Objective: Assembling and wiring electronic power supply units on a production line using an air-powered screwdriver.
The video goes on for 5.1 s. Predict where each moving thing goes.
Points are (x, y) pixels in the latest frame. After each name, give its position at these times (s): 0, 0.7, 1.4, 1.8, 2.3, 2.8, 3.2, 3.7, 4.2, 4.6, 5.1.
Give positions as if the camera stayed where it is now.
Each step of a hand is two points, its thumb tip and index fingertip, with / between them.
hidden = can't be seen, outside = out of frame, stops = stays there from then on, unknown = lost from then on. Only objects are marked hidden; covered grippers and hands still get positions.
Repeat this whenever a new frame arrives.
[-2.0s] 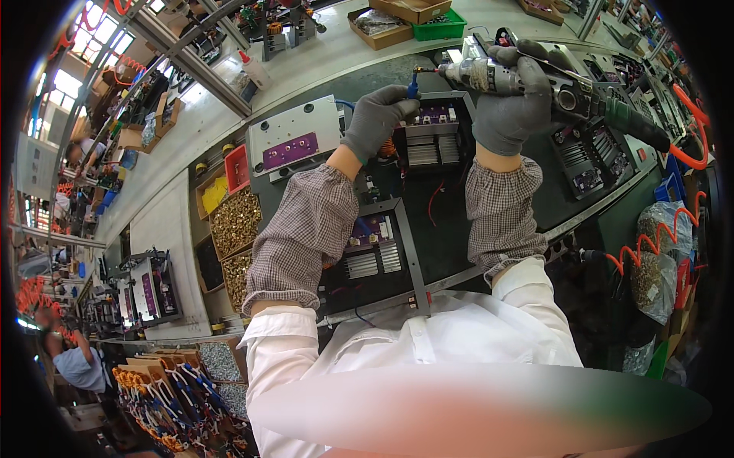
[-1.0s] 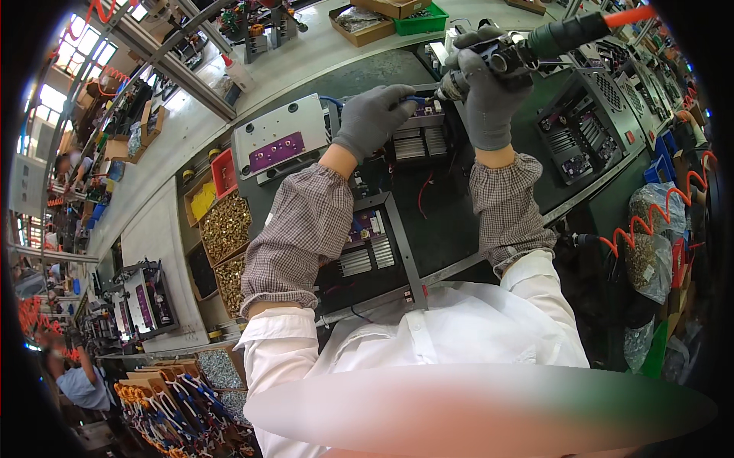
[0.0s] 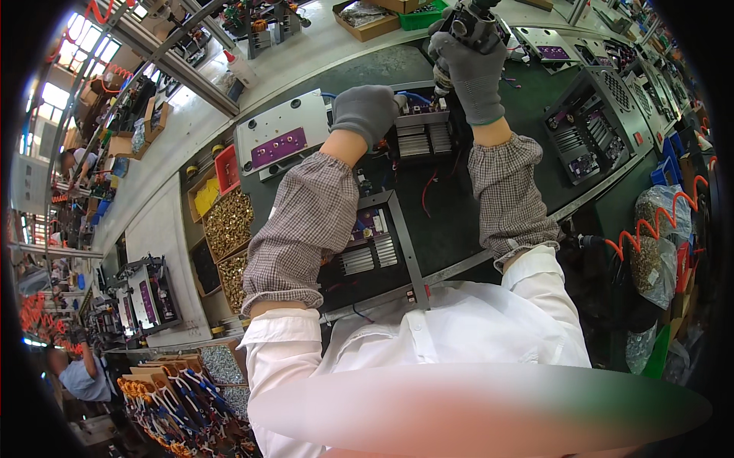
air-powered screwdriver: (464, 32) (450, 28) (439, 19) (441, 19) (451, 21) (499, 184) (494, 190) (551, 190) (535, 198) (525, 190) (529, 127)
left hand: (403, 99)/(384, 103) (403, 91)/(374, 87) (393, 103)/(370, 86) (392, 102)/(371, 87) (374, 81)/(359, 63) (234, 226)/(227, 214) (222, 215)/(218, 220) (250, 153)/(274, 148) (384, 179)/(365, 180) (385, 183)/(368, 181) (390, 149)/(370, 126)
right hand: (437, 34)/(440, 27) (422, 34)/(424, 30) (414, 32)/(417, 30) (418, 30)/(422, 26) (426, 19)/(430, 10) (467, 189)/(475, 165) (463, 191)/(472, 169) (562, 181)/(589, 135) (513, 183)/(563, 132) (487, 180)/(528, 130) (502, 102)/(523, 73)

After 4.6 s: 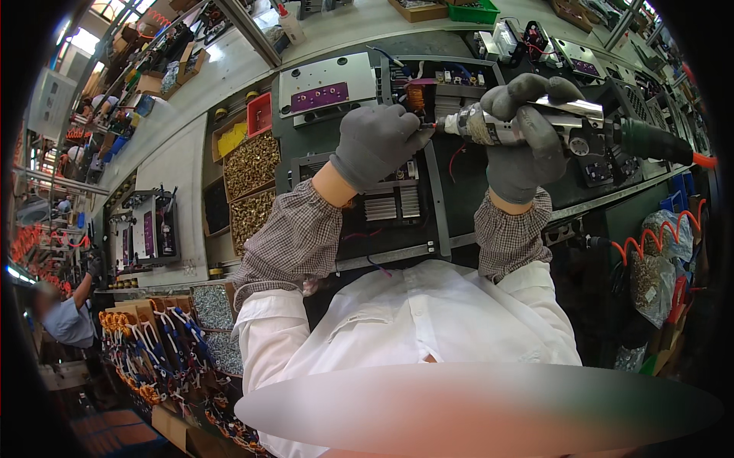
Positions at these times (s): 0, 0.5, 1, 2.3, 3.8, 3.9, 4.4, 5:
air-powered screwdriver: (556, 129) (559, 96) (544, 48) (471, 8) hidden hidden hidden hidden
open power supply unit: (447, 92) (447, 92) (447, 92) (447, 92) (447, 92) (447, 92) (461, 142) (444, 105)
open power supply unit: (376, 203) (376, 203) (376, 203) (376, 203) (324, 183) (316, 182) (311, 187) (259, 232)
silver panel with purple board: (327, 88) (327, 88) (327, 88) (327, 88) (327, 88) (327, 88) (327, 88) (305, 75)
dark green work pallet: (430, 155) (430, 155) (430, 155) (430, 155) (430, 155) (430, 155) (430, 155) (389, 147)
left hand: (424, 133)/(410, 129) (433, 106)/(417, 85) (432, 80)/(429, 73) (438, 72)/(418, 61) (359, 252)/(351, 231) (343, 251)/(336, 234) (355, 218)/(341, 216) (370, 228)/(357, 231)
right hand: (526, 120)/(560, 81) (539, 72)/(557, 54) (545, 33)/(544, 27) (447, 19)/(451, 17) (494, 181)/(488, 170) (492, 166)/(485, 155) (526, 162)/(513, 154) (467, 146)/(463, 137)

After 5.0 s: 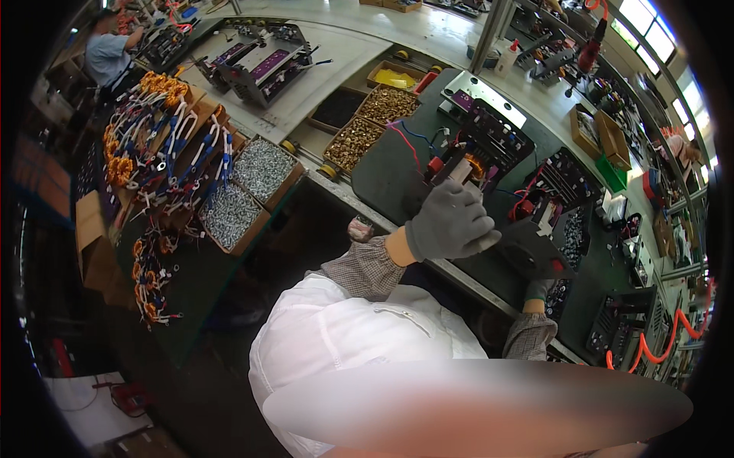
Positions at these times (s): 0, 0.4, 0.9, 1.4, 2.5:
open power supply unit: (550, 212) (470, 128) (342, 79) (307, 64) (307, 64)
open power supply unit: (473, 155) (350, 104) (275, 67) hidden hidden
silver panel with purple board: (482, 97) (408, 58) hidden hidden hidden
dark green work pallet: (487, 200) (396, 147) (337, 93) (352, 71) (352, 71)
left hand: (491, 233)/(486, 225) (469, 190)/(467, 157) (364, 121)/(354, 99) (437, 211)/(440, 202) (430, 213)/(434, 207)
right hand: (534, 252)/(535, 244) (464, 194)/(468, 185) (506, 253)/(520, 242) (515, 253)/(516, 245) (576, 261)/(571, 256)

